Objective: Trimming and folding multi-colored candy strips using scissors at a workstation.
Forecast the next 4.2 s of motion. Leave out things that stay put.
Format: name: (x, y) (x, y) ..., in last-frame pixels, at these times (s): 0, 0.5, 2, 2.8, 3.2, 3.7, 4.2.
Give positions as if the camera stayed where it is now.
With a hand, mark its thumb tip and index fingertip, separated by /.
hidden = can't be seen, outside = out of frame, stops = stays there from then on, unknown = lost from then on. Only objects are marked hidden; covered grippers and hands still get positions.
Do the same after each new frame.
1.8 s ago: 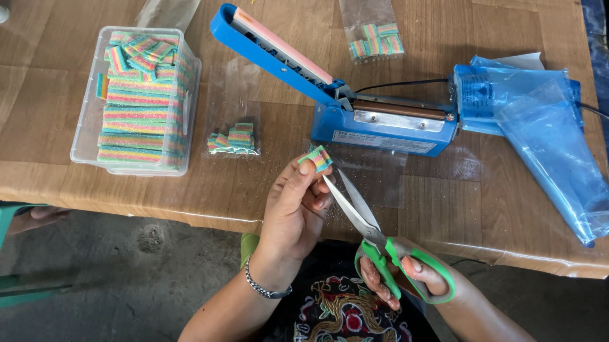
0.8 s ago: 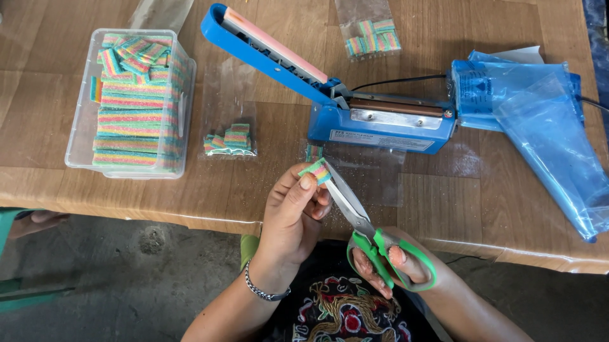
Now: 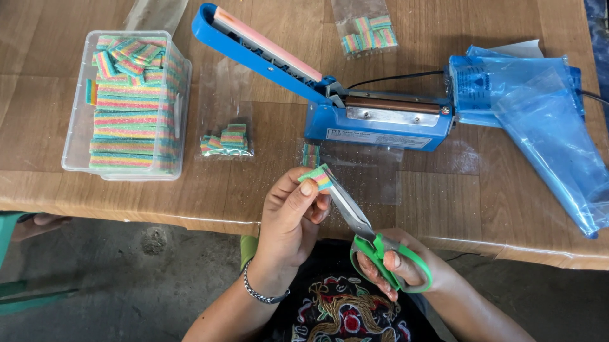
green-handled scissors: (370, 237) (379, 239) (405, 180) (422, 230) (429, 263) (420, 262) (411, 255)
rainbow candy strip: (318, 179) (323, 182) (355, 204) (345, 201) (348, 206) (348, 219) (343, 219)
left hand: (312, 186)/(316, 183) (315, 189)/(322, 184) (352, 207)/(360, 196) (343, 208)/(345, 195) (341, 214)/(347, 200) (340, 225)/(347, 214) (336, 225)/(337, 214)
right hand: (389, 258)/(374, 274) (402, 257)/(380, 276) (362, 208)/(366, 192) (440, 263)/(399, 258) (457, 291)/(425, 287) (448, 285)/(416, 285) (419, 279)/(421, 280)

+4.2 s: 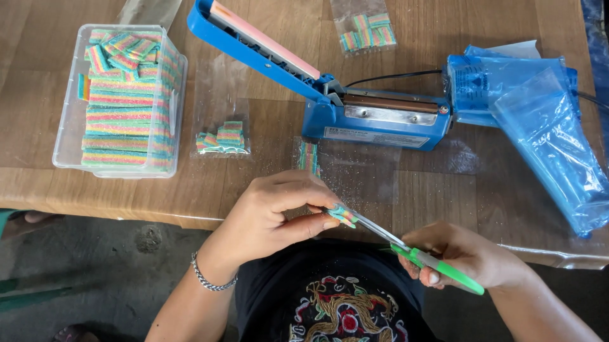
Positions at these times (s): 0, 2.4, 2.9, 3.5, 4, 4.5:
green-handled scissors: (409, 252) (501, 185) (483, 186) (477, 183) stops
rainbow candy strip: hidden hidden hidden (116, 111) (322, 180) (354, 180)
left hand: (335, 221)/(337, 211) (101, 152)/(99, 135) (116, 154)/(115, 140) (84, 124)/(92, 120) (312, 198)/(310, 192) (347, 213)/(344, 188)
right hand: (417, 276)/(419, 278) (484, 215)/(494, 199) (486, 217)/(506, 197) (487, 215)/(501, 197) (365, 214)/(355, 199) (360, 189)/(359, 191)

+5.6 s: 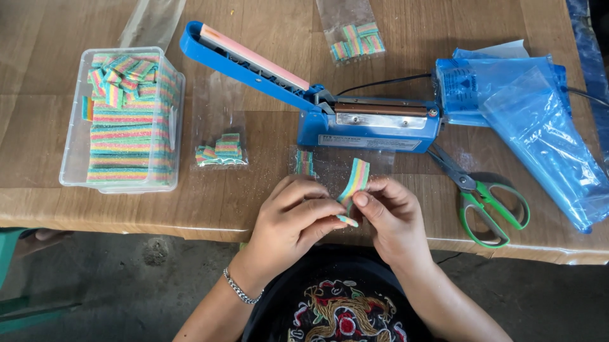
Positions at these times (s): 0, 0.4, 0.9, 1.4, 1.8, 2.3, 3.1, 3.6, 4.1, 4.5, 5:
rainbow candy strip: (354, 185) (359, 190) (359, 193) (352, 202) (355, 216) (346, 215) (333, 211) (337, 211) (336, 218) (338, 228) (340, 232)
left hand: (344, 216)/(342, 207) (347, 210)/(337, 201) (347, 209)/(341, 197) (348, 226)/(338, 219) (350, 227)/(340, 216) (343, 223)/(342, 207) (331, 211)/(333, 206) (336, 217)/(331, 204) (338, 225)/(334, 208) (336, 234)/(338, 216) (327, 236)/(327, 225)
right hand: (356, 197)/(355, 193) (362, 204)/(358, 198) (360, 207)/(358, 197) (365, 207)/(373, 176) (357, 219)/(353, 205) (358, 220)/(352, 217) (345, 220)/(345, 221) (347, 222)/(347, 221) (339, 232)/(344, 221) (348, 235)/(347, 227) (347, 233)/(353, 225)

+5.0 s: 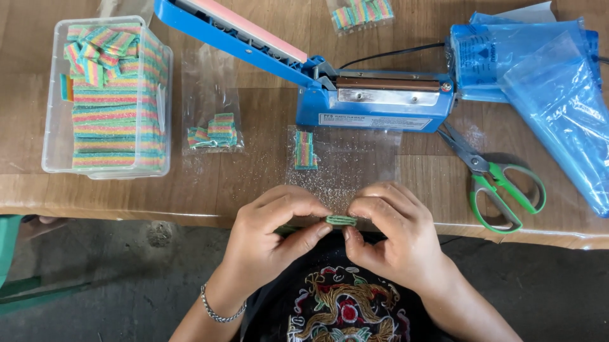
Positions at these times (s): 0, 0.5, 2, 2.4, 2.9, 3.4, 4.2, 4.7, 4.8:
green-handled scissors: (481, 165) (481, 165) (481, 165) (481, 165) (481, 165) (482, 167) (461, 236) (372, 251) (373, 246)
rainbow candy strip: (341, 220) (342, 222) (340, 225) (340, 225) (299, 199) (283, 176) (292, 162) (296, 165) (302, 169)
left hand: (327, 226)/(326, 215) (330, 227)/(325, 216) (337, 232)/(335, 211) (336, 231)/(334, 215) (290, 204)/(301, 203) (273, 184)/(283, 192) (280, 171)/(291, 167) (285, 175)/(298, 166) (290, 179)/(301, 170)
right hand: (349, 221)/(354, 213) (349, 222)/(358, 213) (347, 225)/(356, 220) (345, 227)/(356, 220) (423, 207)/(435, 175) (496, 204)/(520, 184) (480, 260)/(445, 256) (401, 274)/(374, 285) (402, 270)/(374, 283)

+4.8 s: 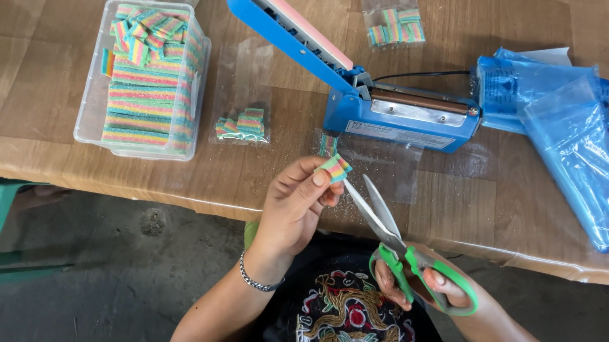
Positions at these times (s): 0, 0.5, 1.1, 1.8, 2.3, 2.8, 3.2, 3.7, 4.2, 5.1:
green-handled scissors: (400, 250) (399, 245) (403, 247) (415, 198) (437, 175) (428, 229) (450, 284) (459, 288) (438, 277) (472, 216)
rainbow candy strip: (334, 169) (345, 186) (347, 189) (372, 220) (383, 198) (356, 207) (365, 231) (366, 234) (366, 238) (303, 166)
left hand: (322, 177)/(333, 170) (336, 193)/(343, 183) (338, 195)/(346, 185) (365, 214)/(367, 215) (381, 224)/(379, 187) (352, 215)/(355, 202) (359, 228)/(366, 220) (356, 229)/(365, 223) (356, 232)/(364, 226) (295, 172)/(295, 165)
right hand: (427, 274)/(390, 287) (421, 271)/(389, 282) (424, 273)/(399, 283) (379, 228)/(385, 208) (387, 208)/(392, 191) (428, 263)/(395, 250) (456, 316)/(436, 311) (485, 321)/(445, 317) (436, 308)/(440, 302) (467, 251)/(478, 244)

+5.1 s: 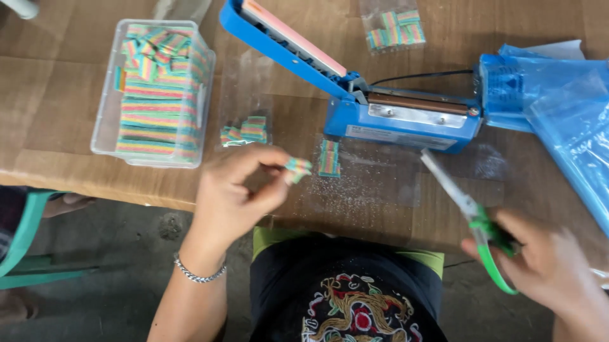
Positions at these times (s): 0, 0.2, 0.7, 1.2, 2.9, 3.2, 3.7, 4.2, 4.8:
green-handled scissors: (475, 215) (523, 191) (518, 183) stops
rainbow candy strip: (297, 168) (161, 109) (143, 66) hidden hidden hidden hidden hidden hidden
clear plastic bag with candy pieces: (368, 171) (368, 171) (368, 171) (368, 171) (368, 171) (368, 171) (368, 171) (373, 151) (370, 174)
left hand: (289, 174)/(288, 167) (161, 123)/(156, 114) (155, 79)/(145, 66) (189, 101)/(190, 108) (156, 299)/(186, 289) (83, 290)/(99, 278) (195, 198)/(192, 174) (335, 129)/(316, 122) (340, 154)/(334, 135)
right hand: (472, 250)/(484, 243) (508, 220)/(529, 222) (514, 216)/(540, 205) (540, 217)/(540, 210) (168, 292)/(149, 282) (211, 235)/(222, 234) (222, 297)/(188, 283) (446, 199)/(459, 177) (420, 170)/(423, 168)

